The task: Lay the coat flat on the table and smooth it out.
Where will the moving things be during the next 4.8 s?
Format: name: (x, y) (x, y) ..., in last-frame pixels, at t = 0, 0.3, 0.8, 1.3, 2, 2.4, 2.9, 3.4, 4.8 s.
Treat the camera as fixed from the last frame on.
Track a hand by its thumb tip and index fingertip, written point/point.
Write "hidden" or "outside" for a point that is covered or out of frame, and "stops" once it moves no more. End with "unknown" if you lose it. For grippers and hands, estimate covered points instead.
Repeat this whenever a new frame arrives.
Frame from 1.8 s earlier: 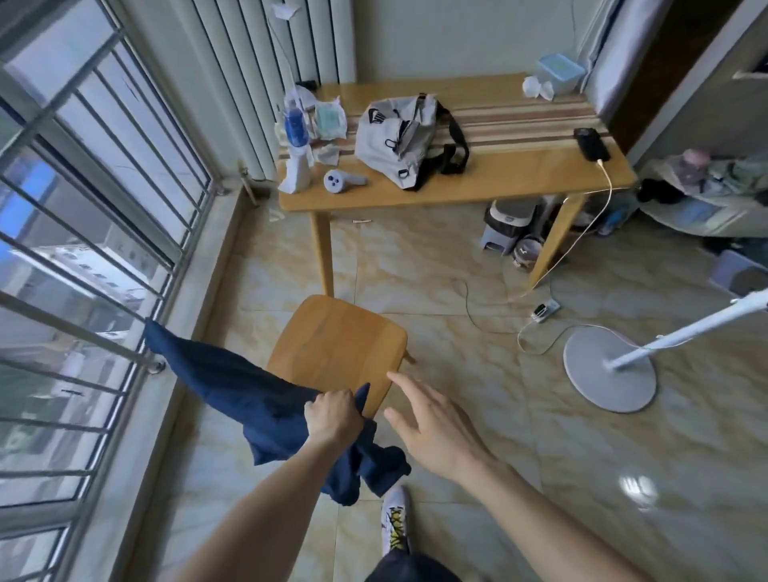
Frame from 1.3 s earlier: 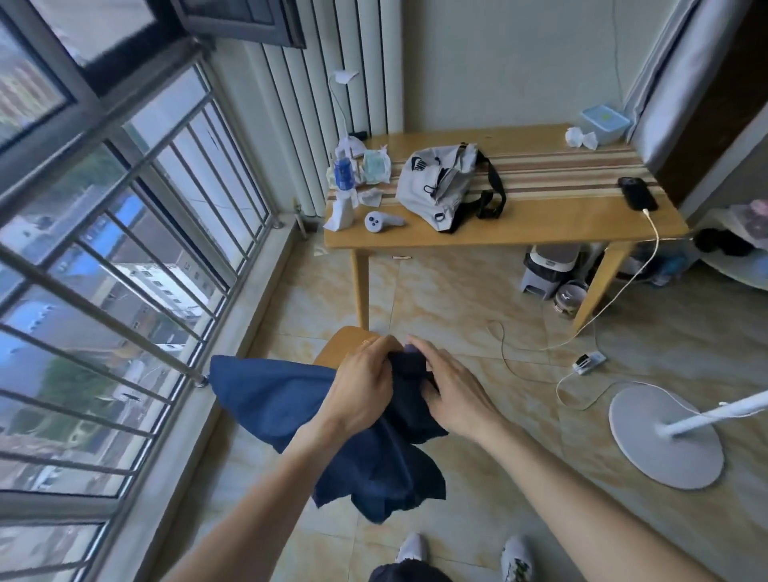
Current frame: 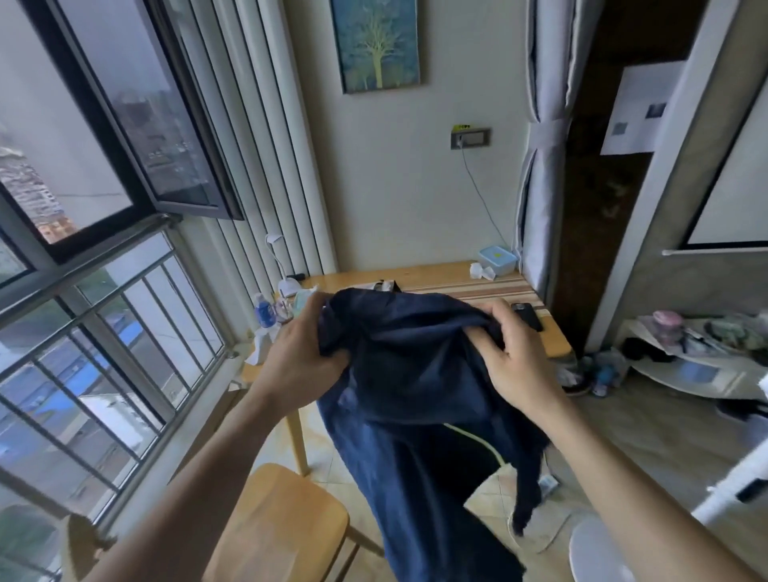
navy blue jacket with yellow zipper: (414, 420) (415, 396) (337, 328) (337, 306) (416, 272) (418, 255) (381, 200) (402, 206) (428, 267)
left hand: (347, 349)/(346, 308) (396, 338)/(390, 276) (351, 269)/(334, 280) (357, 264)/(343, 253) (408, 206)/(416, 212) (406, 245)/(400, 243) (383, 150)/(384, 165) (394, 243)/(400, 231) (387, 231)/(385, 232)
right hand: (468, 328)/(473, 329) (396, 276)/(401, 280) (387, 248)/(406, 270) (406, 215)/(410, 225) (400, 238)/(417, 224) (444, 182)/(440, 197) (400, 184)/(395, 156) (410, 161)/(414, 158) (454, 220)/(454, 220)

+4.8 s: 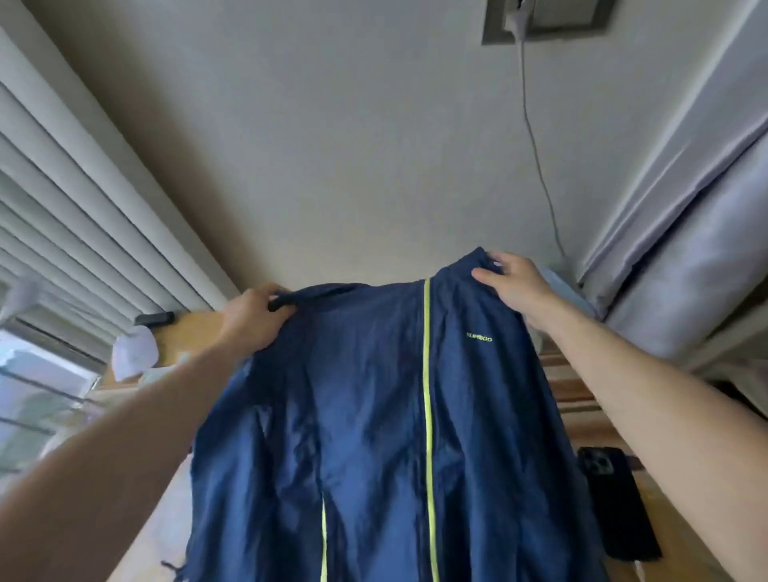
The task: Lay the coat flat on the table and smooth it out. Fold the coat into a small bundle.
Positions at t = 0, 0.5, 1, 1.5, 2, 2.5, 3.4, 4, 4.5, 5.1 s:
navy blue jacket with yellow zipper: (396, 444) (408, 452) (407, 466) (417, 558) (412, 490) (427, 439) (409, 496) (404, 503) (413, 518) (396, 501)
left hand: (294, 307)/(291, 303) (350, 516)/(352, 483) outside outside (379, 508)/(365, 514) (405, 331)/(400, 326) (392, 428)/(402, 405) (478, 515)/(488, 472) (482, 450)/(494, 457) (462, 499)/(430, 469)
right hand: (474, 275)/(474, 263) (478, 519)/(475, 483) outside outside (452, 514)/(462, 487) (423, 316)/(438, 319) (467, 441)/(461, 413) outside/(633, 579) (477, 437)/(459, 412) (501, 467)/(475, 431)

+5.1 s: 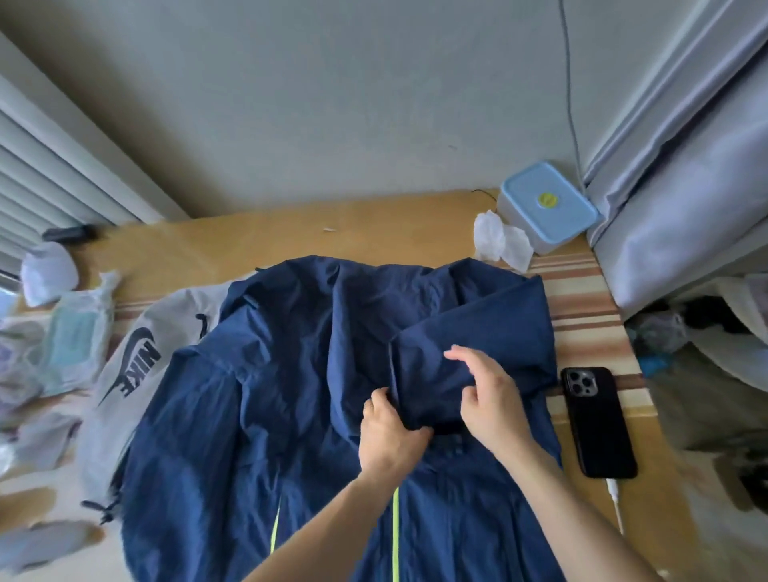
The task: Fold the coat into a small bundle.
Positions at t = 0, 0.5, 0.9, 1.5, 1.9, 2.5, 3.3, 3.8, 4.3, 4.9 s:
navy blue jacket with yellow zipper: (354, 432) (386, 421) (366, 414) (348, 426) (263, 465) (371, 429) (398, 404) (405, 395) (404, 418) (399, 441)
left hand: (429, 427)/(396, 396) (274, 287)/(284, 278) (326, 354)/(321, 325) (133, 461)/(122, 461) (37, 408)/(56, 411) (272, 381)/(289, 329) (262, 328)/(272, 317) (247, 282)/(246, 297) (337, 344)/(337, 312) (348, 520)/(358, 471)
right hand: (475, 393)/(447, 355) (470, 354)/(491, 325) (389, 349)/(397, 307) (155, 506)/(165, 436) (100, 466)/(96, 424) (417, 369)/(459, 343) (529, 325)/(532, 303) (553, 283)/(549, 279) (463, 340)/(471, 312) (421, 537)/(426, 483)

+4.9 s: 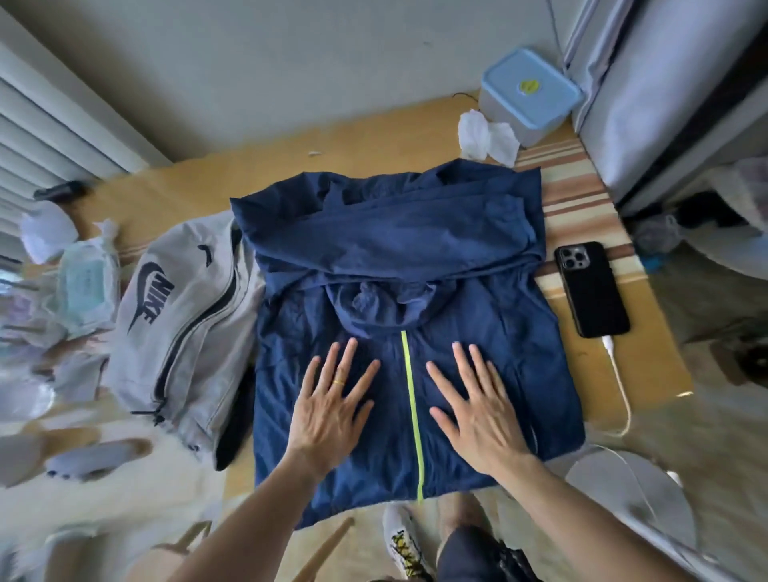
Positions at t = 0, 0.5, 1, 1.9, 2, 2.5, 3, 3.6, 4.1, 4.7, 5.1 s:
navy blue jacket with yellow zipper: (406, 330) (398, 400) (396, 488) (395, 229) (398, 231) (395, 218) (489, 167) (492, 216) (458, 242) (421, 245) (441, 220)
left hand: (368, 401)/(371, 361) (287, 504)/(281, 473) (241, 524)/(244, 496) (288, 279)/(240, 291) (285, 288)/(252, 305) (313, 263)/(302, 265) (520, 244)/(509, 221) (422, 315)/(450, 269) (390, 297)/(393, 311) (371, 264)/(342, 284) (394, 247)/(384, 267)
right hand: (435, 407)/(435, 363) (538, 471)/(546, 459) (621, 450)/(610, 446) (381, 274)/(384, 244) (384, 280)/(391, 250) (379, 278)/(394, 248) (596, 220)/(594, 212) (492, 310)/(494, 278) (470, 257)/(451, 281) (499, 219)/(509, 214) (401, 241)/(403, 265)

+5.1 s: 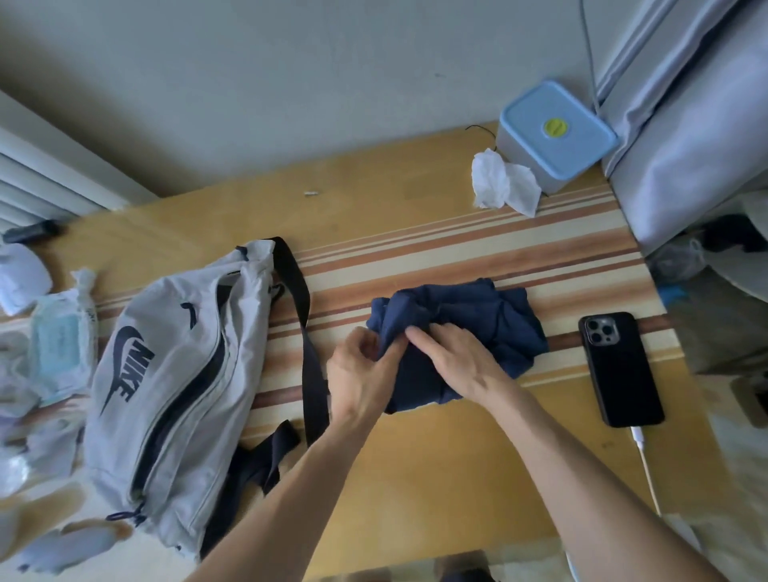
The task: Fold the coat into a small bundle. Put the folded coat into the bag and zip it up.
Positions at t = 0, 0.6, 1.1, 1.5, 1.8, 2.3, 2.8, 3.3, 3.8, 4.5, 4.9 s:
navy blue jacket with yellow zipper: (456, 336) (505, 325) (483, 341) (202, 392) (131, 423) (90, 416) (81, 448) (24, 452) (24, 452) hidden hidden
light gray Nike waist bag: (178, 394) (178, 394) (178, 394) (178, 394) (161, 394) (157, 393) (162, 397) (148, 407) (88, 426) (129, 415) (148, 397)
left hand: (399, 333)/(387, 354) (496, 356)/(494, 313) (496, 347)/(473, 350) (266, 367)/(258, 350) (139, 438)/(157, 421) (50, 465)/(68, 403) (124, 494)/(100, 450) (112, 529)/(107, 520) (51, 553)/(45, 567) (121, 532)/(103, 550) (122, 535)/(107, 552)
right hand: (407, 328)/(408, 343) (499, 326)/(500, 291) (489, 321)/(491, 285) (274, 360)/(294, 315) (219, 373)/(245, 338) (148, 357)/(171, 332) (191, 422)/(204, 375) (197, 431)/(191, 432) (71, 551)/(78, 531) (125, 394)/(139, 395) (195, 253)/(193, 260)

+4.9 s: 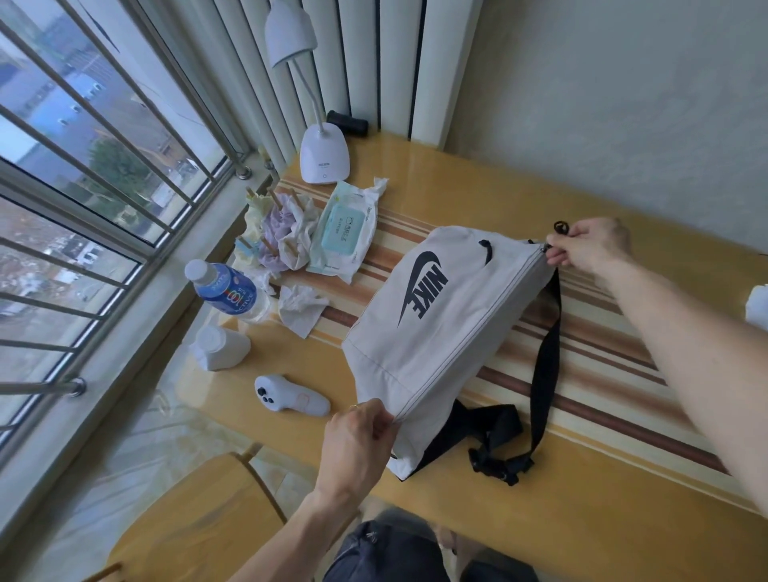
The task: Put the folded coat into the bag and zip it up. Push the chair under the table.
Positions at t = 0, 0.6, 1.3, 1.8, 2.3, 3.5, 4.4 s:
light gray Nike waist bag: (442, 326) (440, 334) (387, 381) stops
wooden spindle-back chair: (198, 528) (198, 528) (198, 528) (198, 528) outside outside outside
left hand: (393, 423)/(385, 431) (410, 398)/(405, 380) outside outside outside outside outside
right hand: (552, 240)/(557, 247) (441, 389)/(448, 352) outside outside outside outside outside

